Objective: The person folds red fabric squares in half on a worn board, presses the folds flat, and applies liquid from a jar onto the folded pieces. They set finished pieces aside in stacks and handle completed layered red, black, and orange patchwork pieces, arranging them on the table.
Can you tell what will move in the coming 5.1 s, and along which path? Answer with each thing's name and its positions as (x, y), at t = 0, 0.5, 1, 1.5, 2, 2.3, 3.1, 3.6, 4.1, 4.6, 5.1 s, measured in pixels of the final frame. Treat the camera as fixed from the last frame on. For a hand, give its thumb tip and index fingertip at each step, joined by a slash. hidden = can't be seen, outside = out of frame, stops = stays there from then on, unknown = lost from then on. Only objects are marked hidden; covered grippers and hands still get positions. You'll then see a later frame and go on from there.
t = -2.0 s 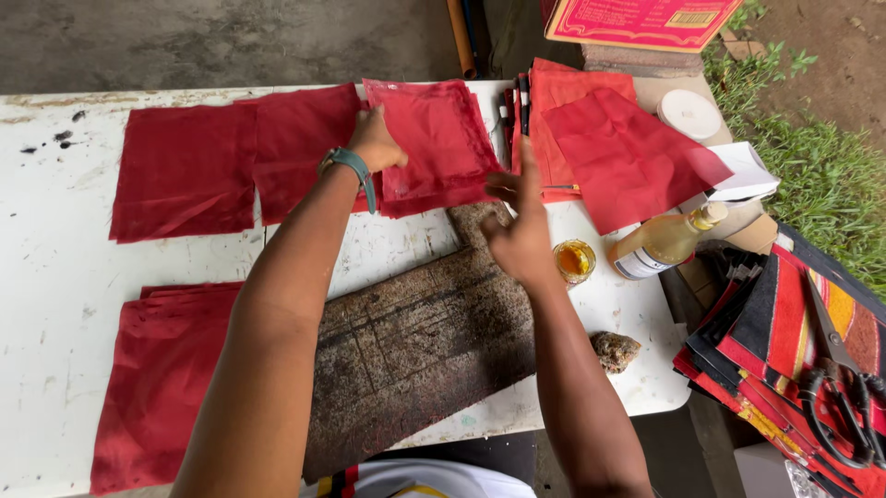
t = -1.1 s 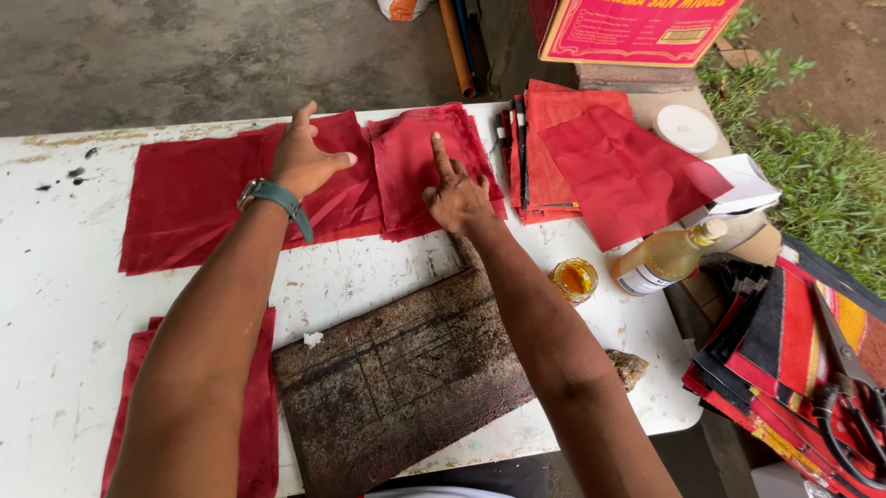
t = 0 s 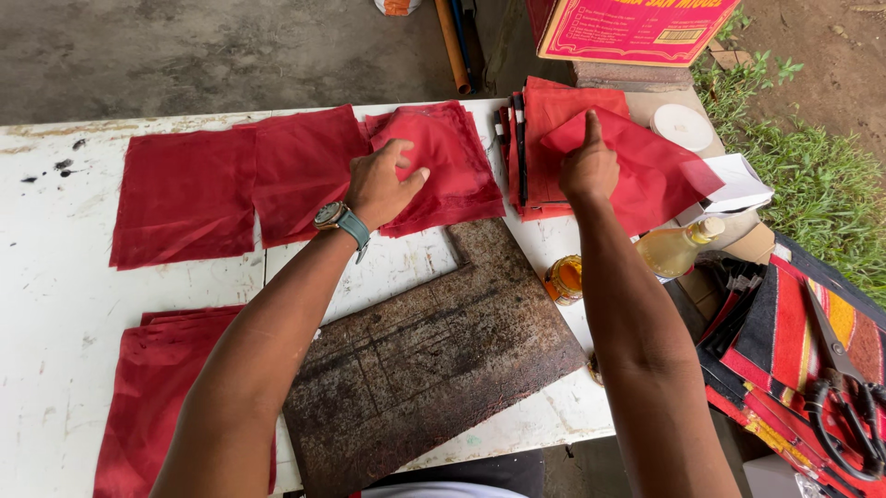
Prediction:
creased red fabric square: (634, 169) (474, 178) (405, 358) (390, 418) (408, 334) (411, 317) (439, 361) (457, 377) (442, 340) (457, 370) (385, 295)
left hand: (427, 171)/(411, 141) (429, 199)/(392, 133) (358, 340)/(313, 266) (350, 403)/(378, 379) (350, 326)/(346, 289) (391, 365)/(394, 343) (409, 419)/(401, 374) (437, 411)/(433, 339) (393, 378)/(384, 297) (445, 380)/(430, 299) (375, 321)/(338, 238)
right hand: (568, 158)/(597, 102) (444, 256)/(465, 181) (437, 372)/(445, 304) (449, 407)/(485, 357) (539, 281)/(584, 226) (526, 344)/(528, 298) (570, 397)/(567, 345) (476, 465)/(519, 387) (547, 336)/(562, 297) (463, 434)/(541, 367) (516, 319)/(572, 268)

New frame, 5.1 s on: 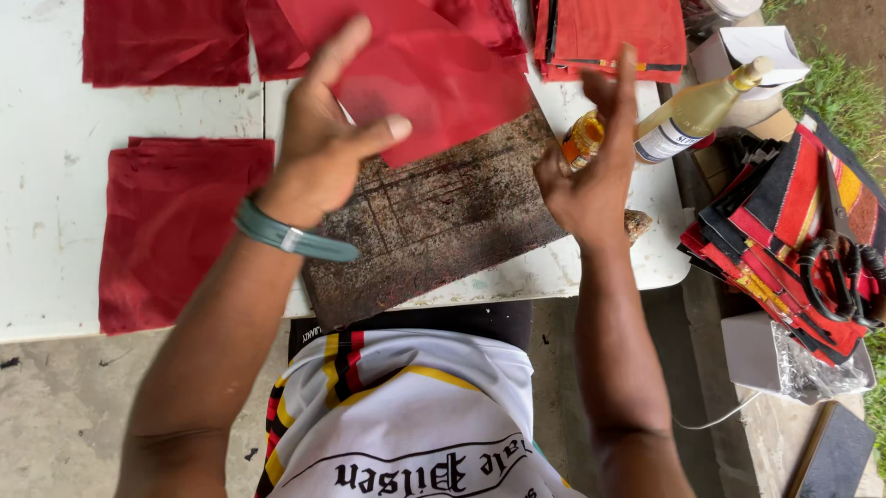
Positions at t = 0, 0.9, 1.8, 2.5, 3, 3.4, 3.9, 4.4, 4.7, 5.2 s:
creased red fabric square: (422, 76) (461, 196) (459, 197) (444, 201) stops
left hand: (402, 129)/(362, 24) (431, 266)/(409, 198) (417, 273)/(402, 208) (404, 272)/(388, 213) (398, 262)/(387, 212) (392, 243)/(379, 204) stops
right hand: (548, 149)/(630, 64) (538, 238)/(532, 202) (629, 159)/(591, 138) (582, 323)/(575, 211) (507, 332)/(502, 243) (431, 367)/(417, 283) (451, 344)/(426, 281) (617, 209)/(613, 168) (626, 159)/(597, 134) (648, 189)/(623, 161)

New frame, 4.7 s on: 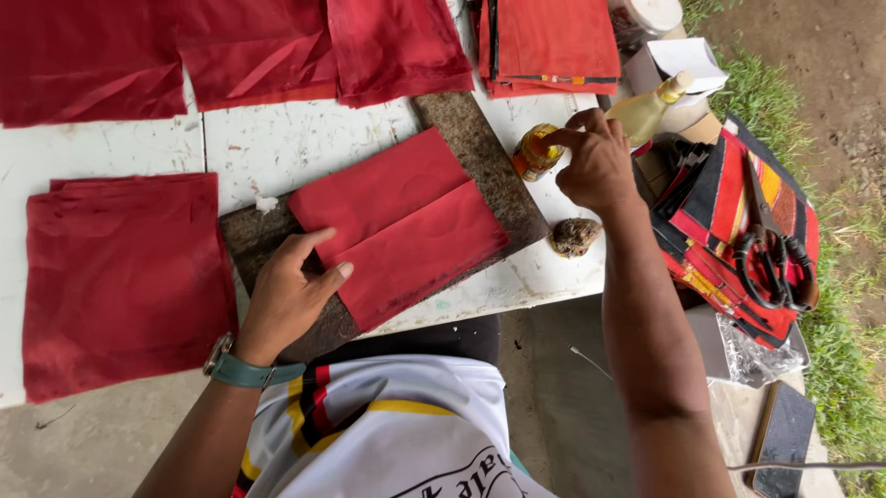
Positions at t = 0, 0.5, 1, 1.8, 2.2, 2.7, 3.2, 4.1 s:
left hand: (349, 266)/(332, 231) (346, 266)/(329, 231) (344, 263)/(327, 230) (345, 261)/(329, 229) (344, 258)/(328, 224) (341, 261)/(325, 229) (341, 255)/(323, 222) (345, 204)/(322, 170)
right hand: (571, 169)/(543, 146) (593, 197)/(568, 172) (487, 325)/(483, 243) (476, 325)/(483, 264) (589, 180)/(566, 140) (583, 173)/(547, 147) (465, 369)/(432, 277) (391, 376)/(377, 313)

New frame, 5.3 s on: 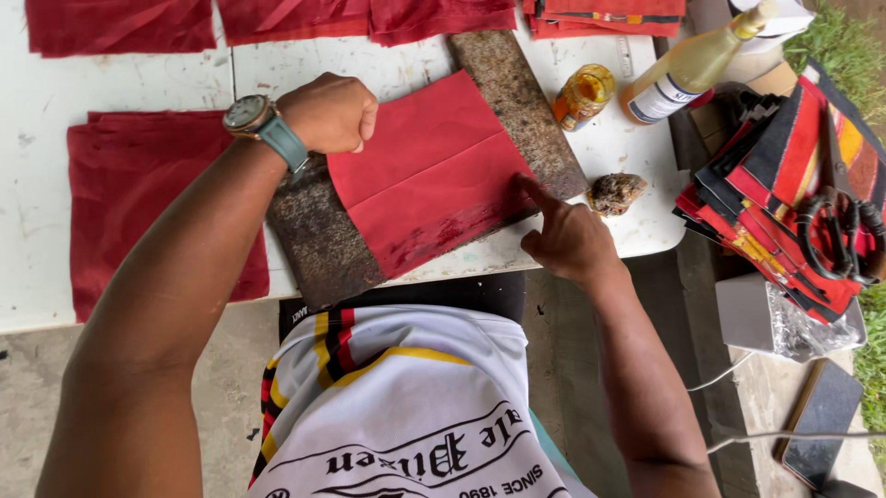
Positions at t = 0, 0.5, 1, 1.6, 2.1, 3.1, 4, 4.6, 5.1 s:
creased red fabric square: (436, 173) (438, 174) (437, 174) (487, 167) outside (435, 159) stops
left hand: (354, 146)/(361, 138) (372, 161)/(373, 142) (365, 163)/(373, 151) (467, 141)/(485, 110) outside (419, 244)/(402, 205) (405, 241)/(390, 192) (399, 205)/(368, 159) (395, 183)/(367, 143)
right hand: (526, 245)/(515, 181) (532, 241)/(507, 195) (520, 265)/(498, 207) (460, 248)/(612, 141) outside (641, 123)/(598, 93) (597, 294)/(591, 165) (438, 340)/(427, 247) (491, 291)/(502, 209)

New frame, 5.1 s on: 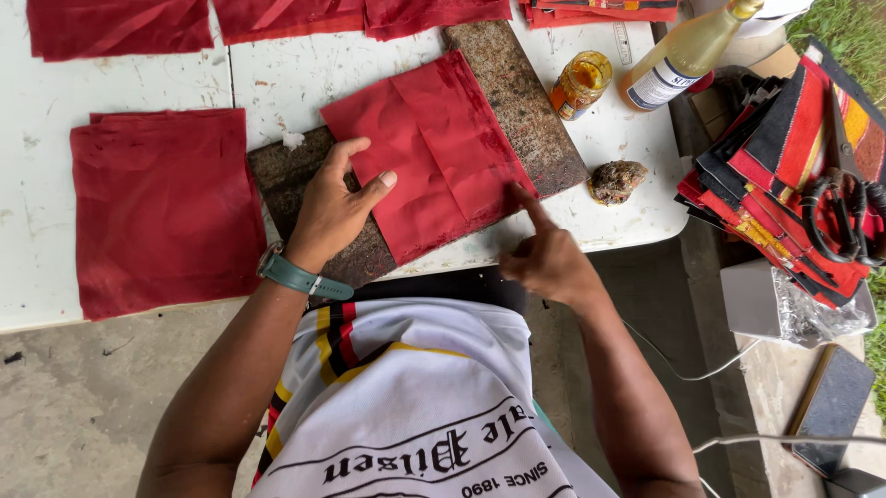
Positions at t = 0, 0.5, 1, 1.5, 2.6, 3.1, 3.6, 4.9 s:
left hand: (393, 178)/(366, 138) (382, 173)/(359, 140) (383, 175)/(362, 142) (381, 169)/(362, 140) (353, 116)/(315, 85) (358, 101)/(318, 68) (372, 94)/(331, 52) (396, 120)/(401, 35)
right hand: (492, 283)/(502, 201) (507, 202)/(510, 167) (587, 109)/(588, 85) (500, 276)/(499, 190) (444, 290)/(440, 227) (482, 274)/(459, 229) (429, 318)/(397, 247) (543, 248)/(523, 177)

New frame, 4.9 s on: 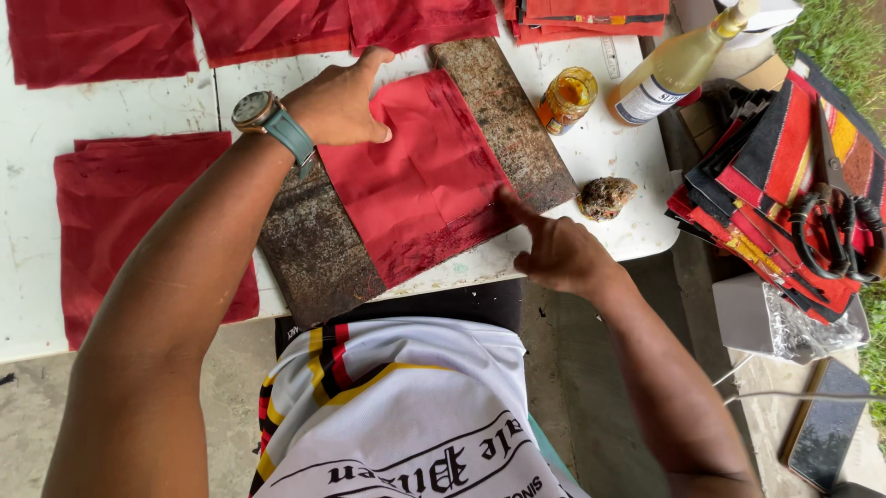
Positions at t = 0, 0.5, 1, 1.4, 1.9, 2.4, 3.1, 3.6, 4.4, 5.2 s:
creased red fabric square: (415, 176) (421, 175) (424, 178) (423, 176) (427, 168) (472, 157) outside (448, 186) (434, 204) (427, 205)
left hand: (385, 136)/(388, 52) (381, 142)/(385, 56) (384, 147)/(392, 69) (378, 147)/(383, 122) (375, 139)/(377, 131) (470, 127)/(489, 106) (311, 39)/outside (410, 236)/(404, 198) (396, 265)/(384, 212) (389, 265)/(371, 204)
right hand: (534, 263)/(514, 191) (597, 115)/(598, 89) (572, 172)/(546, 147) (555, 253)/(528, 215) (437, 311)/(397, 255) (421, 212)/(548, 122) (493, 52)/outside (567, 203)/(550, 142) (612, 118)/(574, 93) (456, 345)/(429, 259)

